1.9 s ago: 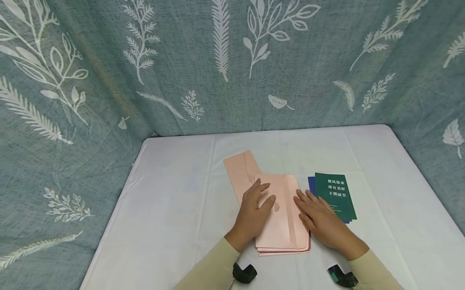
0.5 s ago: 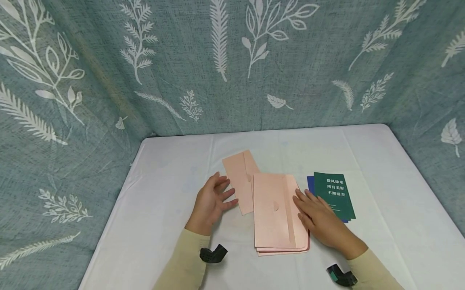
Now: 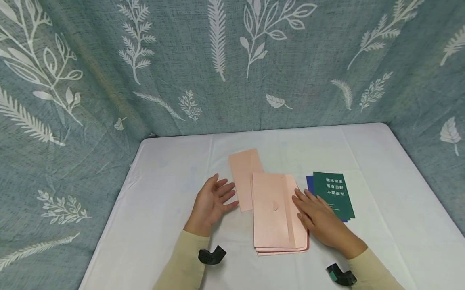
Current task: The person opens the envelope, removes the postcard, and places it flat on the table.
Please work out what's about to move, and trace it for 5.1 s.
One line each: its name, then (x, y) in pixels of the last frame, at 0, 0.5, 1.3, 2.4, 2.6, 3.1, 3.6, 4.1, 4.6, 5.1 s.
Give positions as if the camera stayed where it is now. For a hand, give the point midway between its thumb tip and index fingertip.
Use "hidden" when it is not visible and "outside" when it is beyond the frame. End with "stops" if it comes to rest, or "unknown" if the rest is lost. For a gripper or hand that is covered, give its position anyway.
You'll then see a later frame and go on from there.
pink envelope: (249, 179) (257, 178) (260, 177) (235, 164) (229, 162) (220, 156) (243, 165) (264, 182) (274, 201) (276, 205)
left hand: (214, 176) (224, 179) (240, 181) (216, 172) (212, 171) (205, 168) (223, 174) (240, 189) (248, 203) (249, 206)

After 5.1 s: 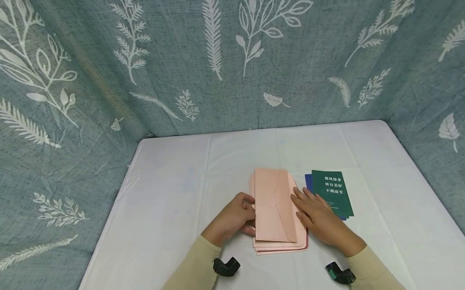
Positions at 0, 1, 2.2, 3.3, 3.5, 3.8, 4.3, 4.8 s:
left hand: (247, 206) (260, 207) (262, 216) unknown
right hand: (282, 202) (283, 202) (272, 203) (269, 206) (270, 205) (272, 202) (282, 195) (287, 199)

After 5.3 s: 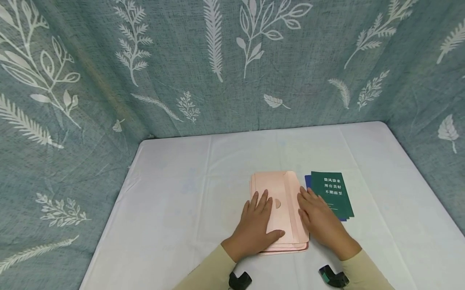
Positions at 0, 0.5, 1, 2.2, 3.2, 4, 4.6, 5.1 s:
left hand: (267, 211) (273, 210) (275, 207) (276, 207) (277, 214) stops

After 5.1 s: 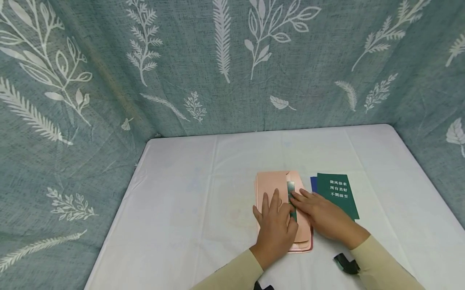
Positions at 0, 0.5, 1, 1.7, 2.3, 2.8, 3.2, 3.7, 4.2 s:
green postcard with white text: (283, 202) (291, 204) (297, 201) (298, 199) (298, 198) (298, 198) (298, 198) (303, 196) (311, 193)
right hand: (285, 203) (294, 203) (299, 201) (301, 193) (313, 175) (304, 182) (298, 187) (302, 187) (312, 184)

